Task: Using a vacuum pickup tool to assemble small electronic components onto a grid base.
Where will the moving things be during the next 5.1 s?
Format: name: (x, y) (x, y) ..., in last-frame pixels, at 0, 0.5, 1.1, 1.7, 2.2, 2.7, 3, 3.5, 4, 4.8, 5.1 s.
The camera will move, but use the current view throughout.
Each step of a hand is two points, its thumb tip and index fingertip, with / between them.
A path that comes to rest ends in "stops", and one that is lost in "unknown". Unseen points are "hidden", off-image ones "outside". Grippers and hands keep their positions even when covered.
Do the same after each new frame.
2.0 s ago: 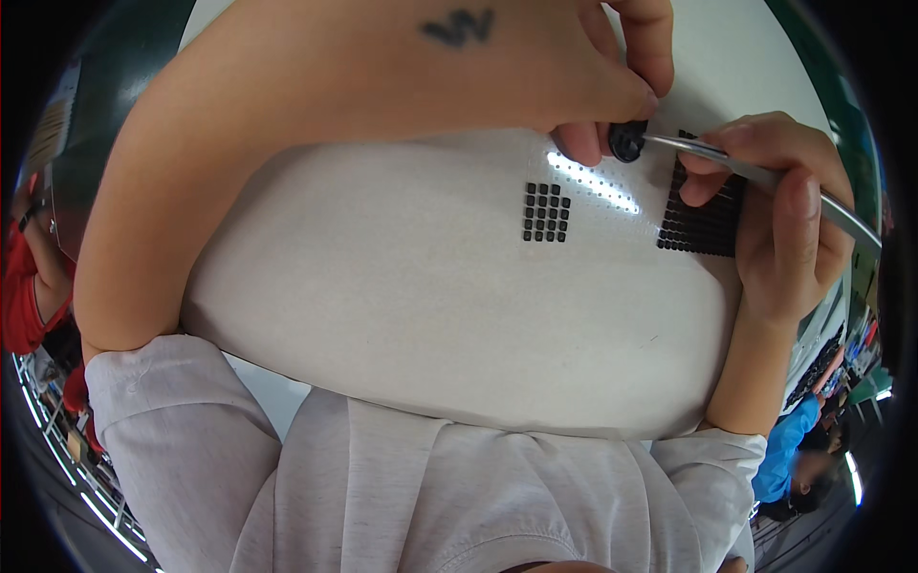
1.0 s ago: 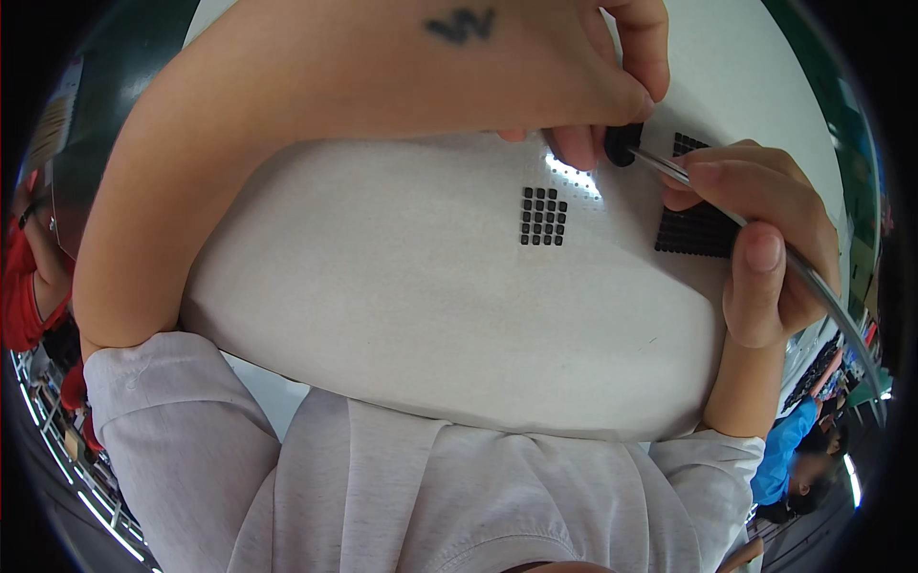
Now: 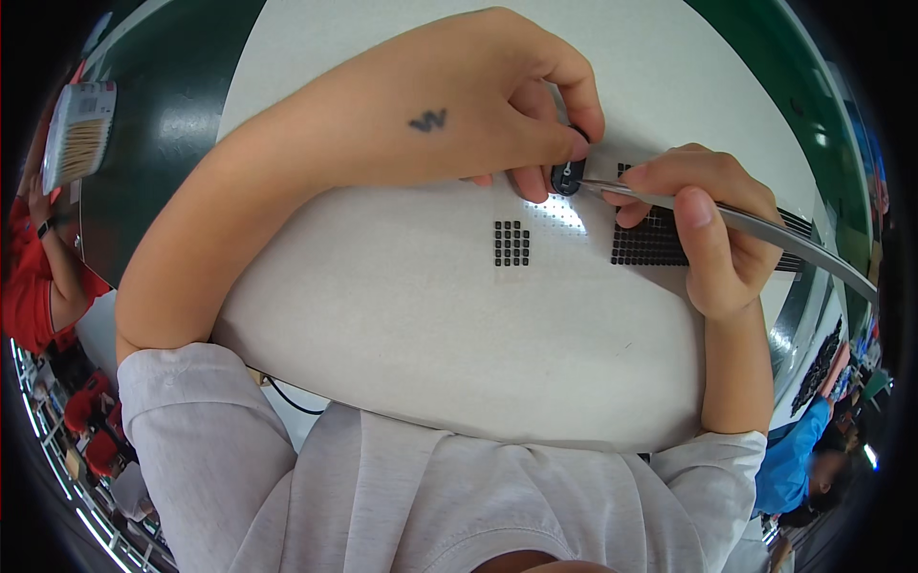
metal tweezers: (739, 218) (737, 214) (780, 149) (751, 111) (756, 123) (727, 90) (754, 163) (709, 182) (704, 186) (722, 213) (716, 215)
black oval plastic shell: (569, 166) (567, 164) (555, 29) outside stops
black oval plastic shell: hidden hidden hidden hidden hidden hidden outside (602, 258) (532, 297) (512, 328) (502, 329)
left hand: (584, 153)/(577, 155) (571, 141)/(571, 149) (570, 52)/(564, 34) unknown
right hand: (684, 192)/(641, 179) (649, 187)/(624, 183) (750, 109)/(700, 117) (705, 75)/(658, 93) (699, 87)/(653, 102) (664, 80)/(624, 96) (675, 142)/(630, 149) (596, 199)/(583, 187) (592, 201)/(579, 193) (605, 196)/(590, 173) (599, 194)/(579, 177)

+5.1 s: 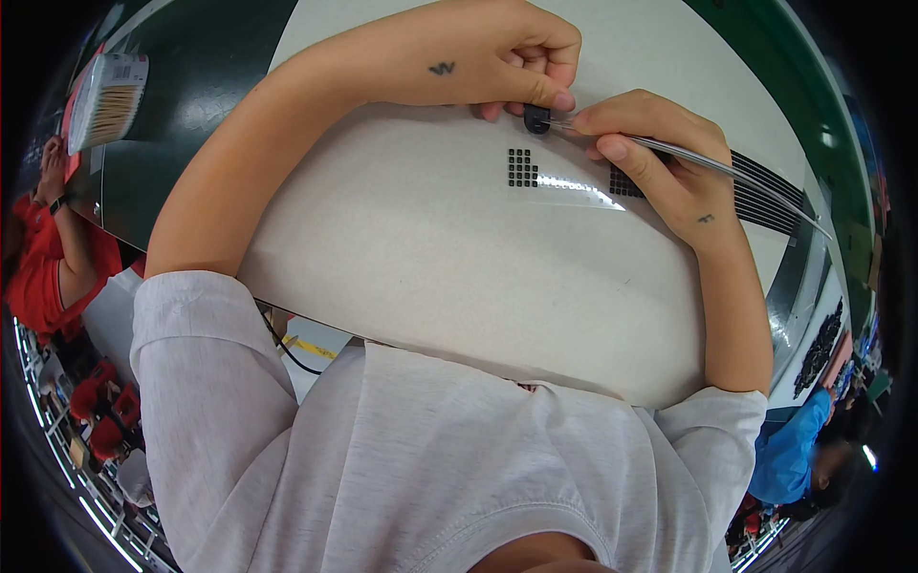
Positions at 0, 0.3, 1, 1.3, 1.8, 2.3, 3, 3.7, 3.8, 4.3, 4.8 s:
metal tweezers: (699, 158) (696, 152) (717, 109) (704, 106) (695, 96) (695, 98) (688, 99) (693, 136) (696, 141) (695, 161) (714, 126)
black oval plastic shell: (536, 117) (533, 116) (541, 87) outside hidden hidden hidden hidden hidden hidden hidden
black oval plastic shell: hidden hidden hidden hidden hidden hidden outside (566, 70) (567, 76) (563, 75) (558, 91)
left hand: (574, 100)/(544, 93) (574, 100)/(548, 94) (559, 98)/(552, 90) (530, 15)/(526, 8) unknown
right hand: (598, 141)/(582, 131) (589, 142)/(582, 128) (621, 94)/(608, 94) (625, 92)/(608, 109) (614, 87)/(602, 103) (626, 88)/(617, 103) (615, 86)/(607, 98) (600, 130)/(586, 132) (602, 137)/(588, 138) (598, 157)/(589, 155) (628, 100)/(605, 90)

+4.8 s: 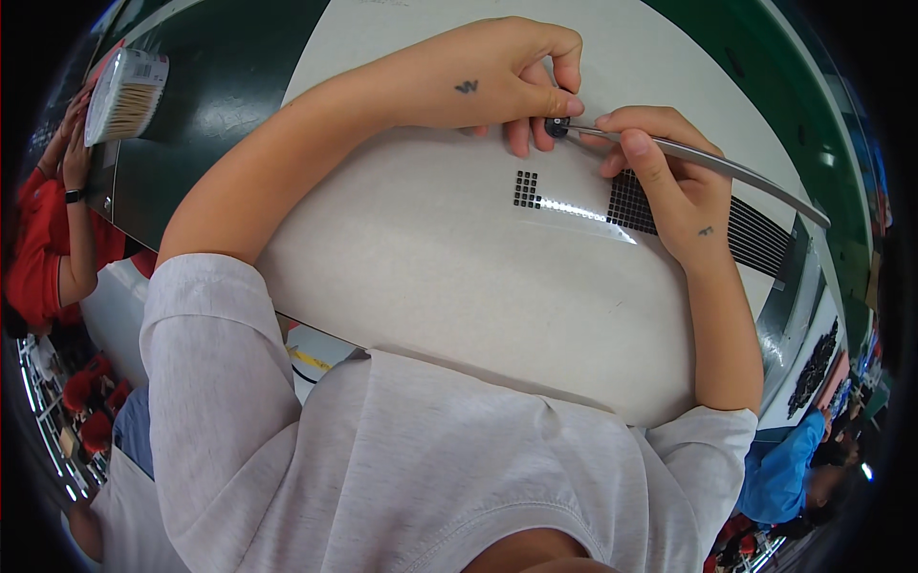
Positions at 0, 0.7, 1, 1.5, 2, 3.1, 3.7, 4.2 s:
metal tweezers: (703, 158) (703, 182) (702, 175) (697, 147) (711, 157) (710, 186) (677, 203) (671, 161)
black oval plastic shell: (558, 123) (561, 125) (561, 125) (562, 112) outside hidden hidden hidden
black oval plastic shell: hidden hidden hidden hidden hidden hidden (563, 88) (548, 129)
left hand: (580, 105)/(563, 99) (578, 110)/(565, 110) (580, 112)/(556, 107) (560, 111)/(563, 104) outside unknown
right hand: (622, 134)/(602, 124) (615, 148)/(599, 135) (609, 145)/(598, 136) (619, 125)/(600, 122) (640, 129)/(618, 134) (654, 152)/(630, 148) (590, 201)/(578, 194) (611, 165)/(584, 175)

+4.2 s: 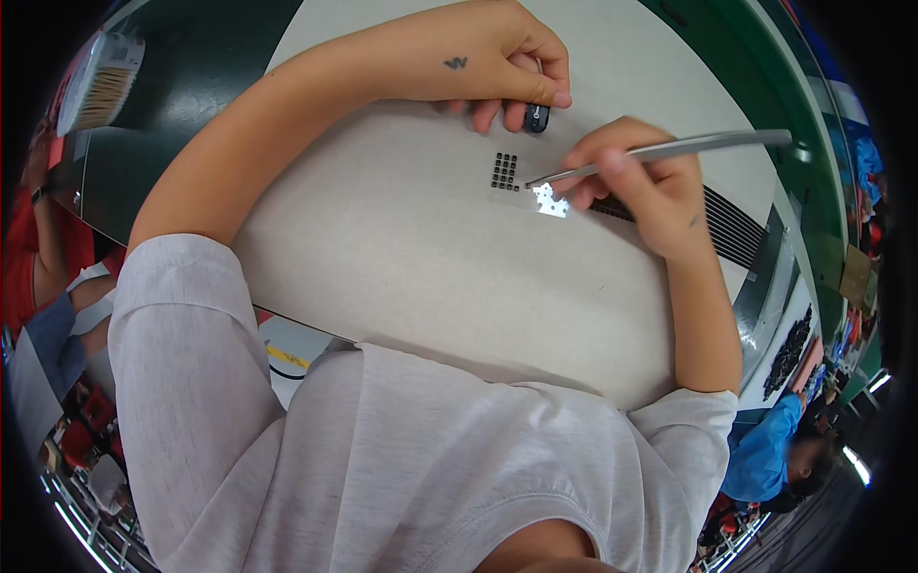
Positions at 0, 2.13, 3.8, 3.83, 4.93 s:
metal tweezers: (660, 150) (685, 176) (686, 120) (687, 125) (671, 111)
black oval plastic shell: (536, 115) (537, 116) outside outside hidden
left hand: (572, 95)/(545, 114) (573, 94)/(545, 110) outside outside outside
right hand: (601, 152)/(572, 161) (586, 141)/(576, 131) (647, 102)/(623, 100) (629, 96)/(607, 97) (647, 92)/(625, 93)

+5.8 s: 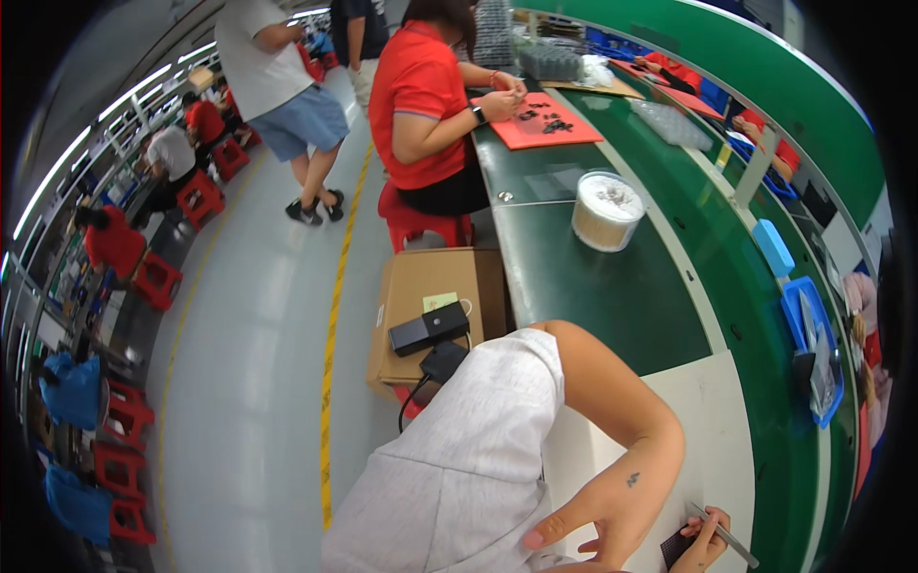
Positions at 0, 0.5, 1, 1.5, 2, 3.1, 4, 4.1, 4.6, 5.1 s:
left hand: (606, 568)/outside outside outside (538, 558)/outside (533, 552)/outside (548, 565)/outside (536, 569)/outside (527, 559)/outside (655, 559)/(637, 570) (755, 472)/(755, 474)
right hand: (718, 514)/(708, 511) (711, 515)/(701, 514) (714, 513)/(702, 512) (707, 513)/(699, 512) (709, 514)/(699, 512) (699, 502)/(692, 498) (701, 507)/(691, 507) (700, 501)/(691, 500) (700, 507)/(691, 505) (705, 508)/(695, 507)

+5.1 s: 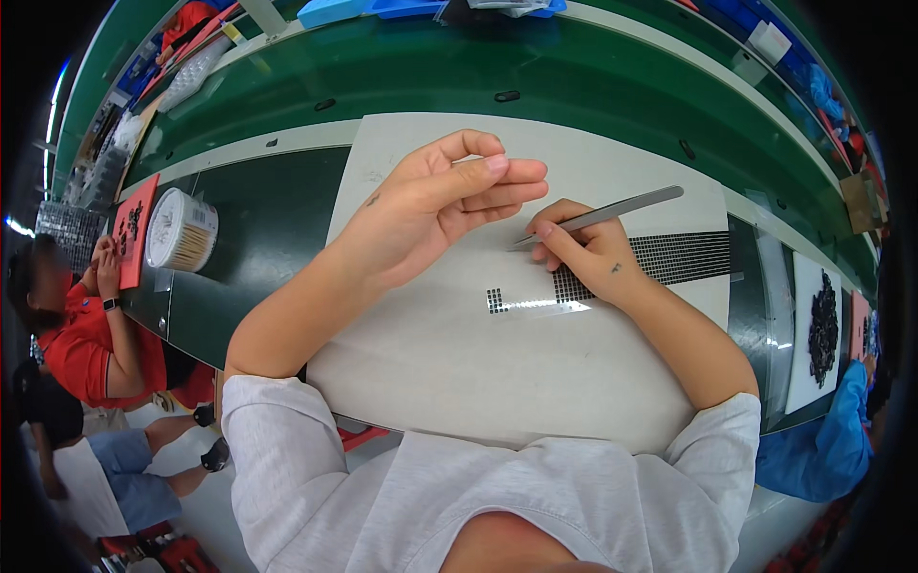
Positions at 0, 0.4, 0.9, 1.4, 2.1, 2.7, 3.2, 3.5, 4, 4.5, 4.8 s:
metal tweezers: (600, 215) (595, 218) (595, 217) (597, 218) (584, 239) (587, 259) (580, 253) (581, 227) (592, 232) (595, 250) (598, 253)
black oval plastic shell: (324, 105) (324, 105) (324, 105) hidden hidden (473, 261) (465, 262) (469, 266) stops
left hand: (493, 157)/(502, 155) (515, 424)/(531, 410) outside/(526, 558) (434, 112)/(429, 115) (416, 83)/(427, 90) (509, 247)/(507, 247) (506, 247)/(501, 247) (508, 245)/(504, 250) stops
right hand: (539, 228)/(534, 238) (540, 229)/(532, 238) (539, 229)/(530, 240) (541, 229)/(532, 240) (524, 268)/(520, 280) (535, 292)/(532, 294) (531, 282)/(532, 294) (554, 239)/(540, 255) (552, 240)/(537, 249) (539, 257)/(532, 259) (540, 260)/(534, 261)

